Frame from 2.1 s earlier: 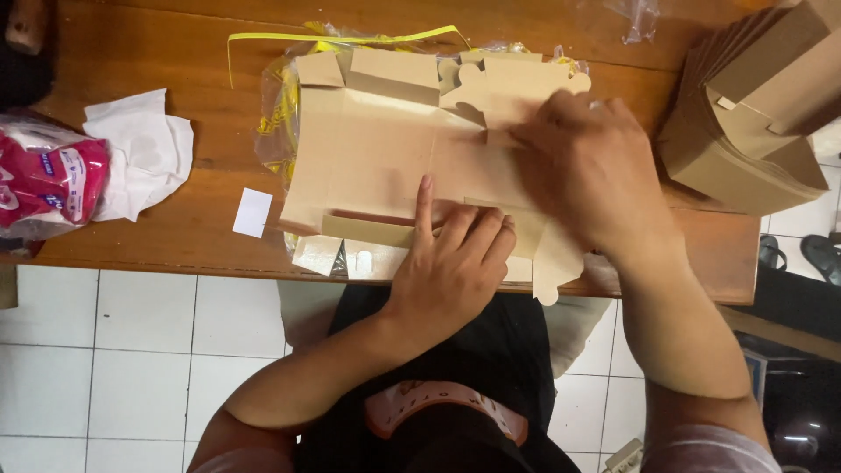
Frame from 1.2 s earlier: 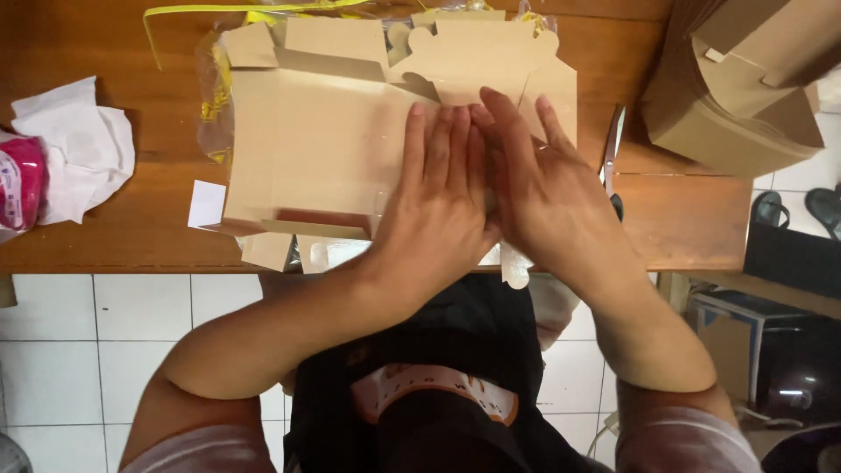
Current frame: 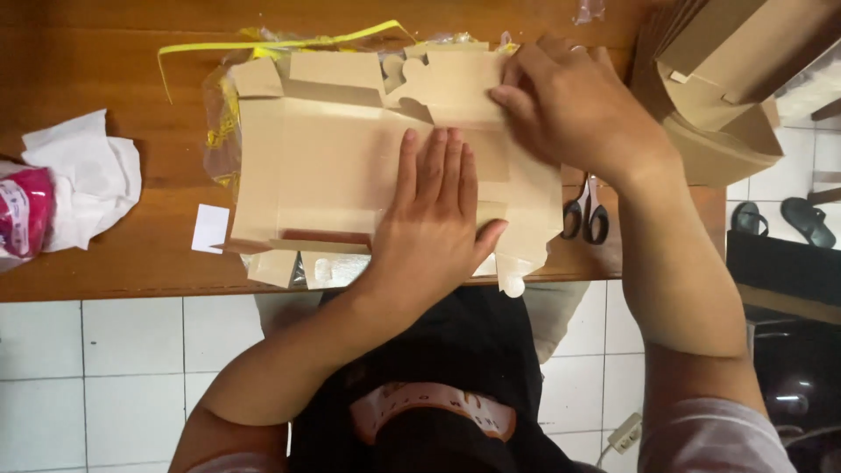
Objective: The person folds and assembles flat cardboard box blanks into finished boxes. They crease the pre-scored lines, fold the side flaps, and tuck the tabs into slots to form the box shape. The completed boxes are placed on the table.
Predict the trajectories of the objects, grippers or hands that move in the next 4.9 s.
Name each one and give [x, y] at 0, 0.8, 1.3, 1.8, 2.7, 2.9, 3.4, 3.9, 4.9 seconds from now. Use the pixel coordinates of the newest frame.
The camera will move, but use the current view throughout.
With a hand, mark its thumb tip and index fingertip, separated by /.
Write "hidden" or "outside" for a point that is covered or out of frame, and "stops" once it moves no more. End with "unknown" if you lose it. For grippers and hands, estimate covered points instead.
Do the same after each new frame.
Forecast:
brown cardboard box blank: [392, 173] [385, 174] [382, 176] [387, 180] [375, 176] [372, 172] [388, 161] [385, 160] [379, 163]
left hand: [504, 219]/[465, 146] [502, 227]/[468, 160] [495, 227]/[464, 163] [504, 225]/[462, 170] [498, 234]/[465, 189] [453, 255]/[458, 218] [446, 232]/[462, 240] [446, 232]/[460, 244] [435, 236]/[444, 249]
right hand: [494, 94]/[510, 87] [493, 110]/[511, 112] [510, 91]/[540, 104] [518, 149]/[515, 145] [534, 194]/[558, 144] [576, 241]/[577, 257] [505, 278]/[502, 237] [498, 275]/[504, 234] [500, 237]/[496, 227]

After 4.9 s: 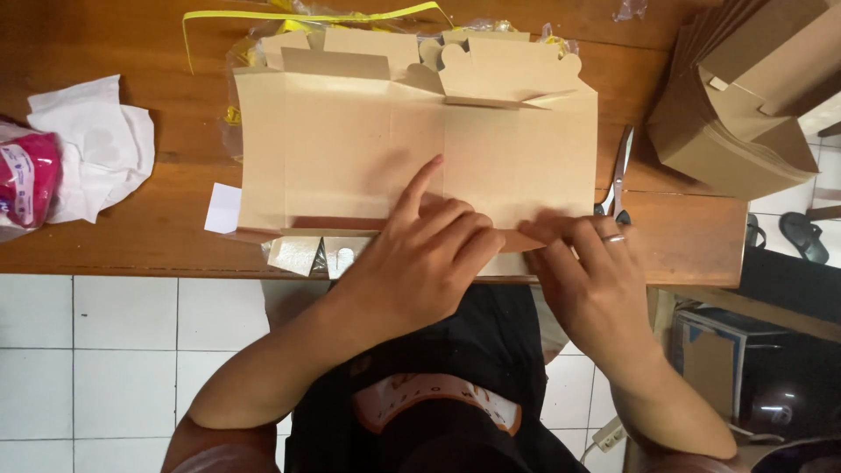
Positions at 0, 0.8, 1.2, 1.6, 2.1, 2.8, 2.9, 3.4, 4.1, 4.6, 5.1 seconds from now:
brown cardboard box blank: [417, 155] [420, 155] [422, 155] [422, 152] [417, 151] [441, 120] [469, 108] [482, 115] [484, 125] [469, 119] [468, 119]
left hand: [474, 235]/[481, 249] [524, 273]/[506, 255] [522, 262]/[506, 233] [545, 266]/[521, 240] [549, 285]/[520, 232] [488, 257]/[479, 272] [466, 245]/[464, 257] [407, 251]/[408, 266] [417, 278]/[413, 265] [421, 263]/[420, 246] [480, 274]/[488, 241]
right hand: [533, 240]/[530, 229] [532, 230]/[549, 192] [559, 239]/[610, 171] [546, 234]/[587, 133] [575, 191]/[601, 106] [565, 166]/[574, 145] [556, 203]/[567, 159] [581, 215]/[558, 192] [562, 287]/[556, 199] [543, 264]/[543, 226] [519, 253]/[504, 229]

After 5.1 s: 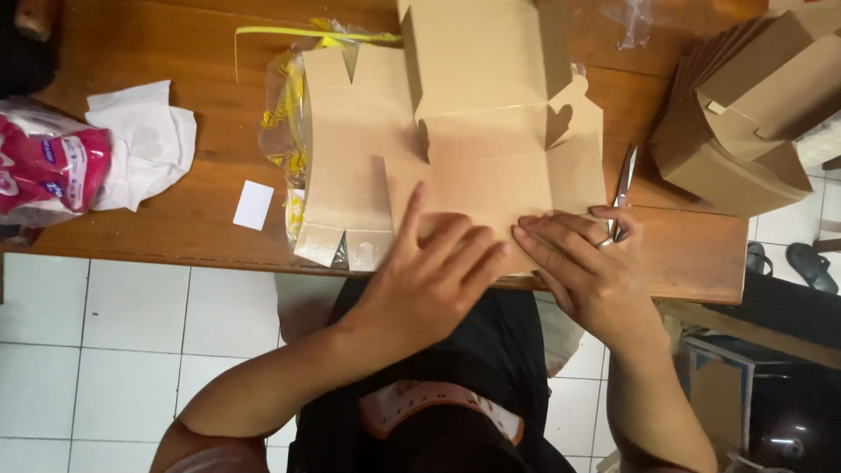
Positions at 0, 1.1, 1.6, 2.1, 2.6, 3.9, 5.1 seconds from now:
brown cardboard box blank: [484, 131] [477, 135] [484, 139] [491, 132] [491, 140] [492, 172] [489, 176]
left hand: [490, 272]/[498, 242] [471, 279]/[451, 229] [419, 238]/[426, 234] [466, 232]/[458, 200] [494, 280]/[484, 237] [359, 222]/[410, 188] [401, 228]/[427, 234]
right hand: [527, 255]/[513, 233] [520, 255]/[504, 243] [537, 251]/[530, 232] [519, 227]/[536, 191] [511, 255]/[524, 226] [588, 289]/[586, 293] [589, 252]/[545, 231]

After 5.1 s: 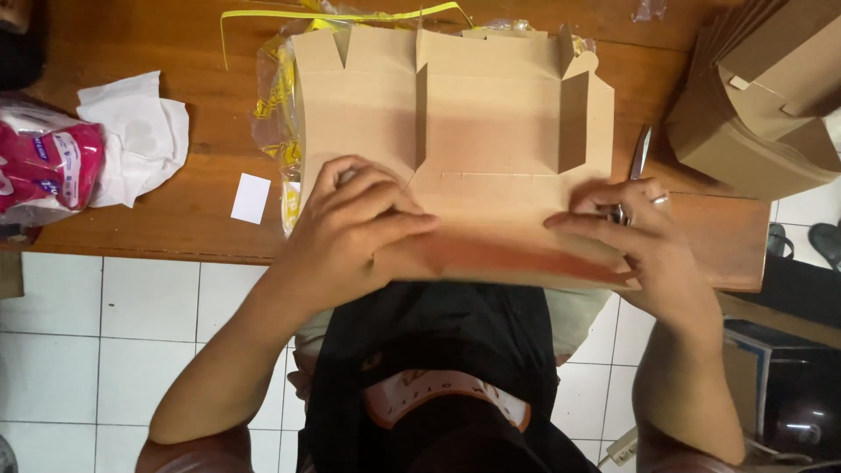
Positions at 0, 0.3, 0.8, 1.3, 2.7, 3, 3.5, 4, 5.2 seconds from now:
brown cardboard box blank: [493, 164] [497, 146] [492, 141] [495, 143] [507, 147] [513, 145] [497, 161] [488, 200] [478, 225]
left hand: [400, 221]/[428, 227] [447, 215]/[416, 168] [487, 247]/[503, 201] [474, 262]/[450, 210] [375, 133]/[380, 112] [428, 153]/[414, 112] [441, 159]/[418, 128] [412, 138]/[411, 143] [393, 241]/[444, 173]
right hand: [599, 242]/[553, 221] [552, 219]/[573, 251] [515, 205]/[554, 163] [538, 226]/[557, 198] [657, 137]/[670, 120] [605, 110]/[631, 91] [552, 166]/[595, 137] [548, 153]/[561, 142] [575, 227]/[553, 154]

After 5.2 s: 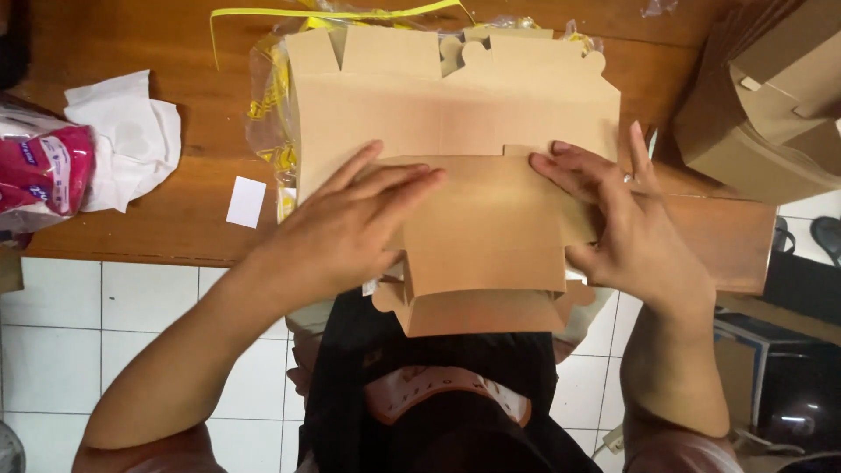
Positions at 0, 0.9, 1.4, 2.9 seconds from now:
brown cardboard box blank: [481, 234] [478, 224] [472, 207] [470, 232]
left hand: [394, 249]/[447, 181] [439, 147]/[421, 29] [407, 80]/[420, 38] [423, 161]/[406, 111]
right hand: [581, 235]/[560, 163] [536, 133]/[584, 43] [556, 94]/[565, 30] [535, 169]/[565, 119]

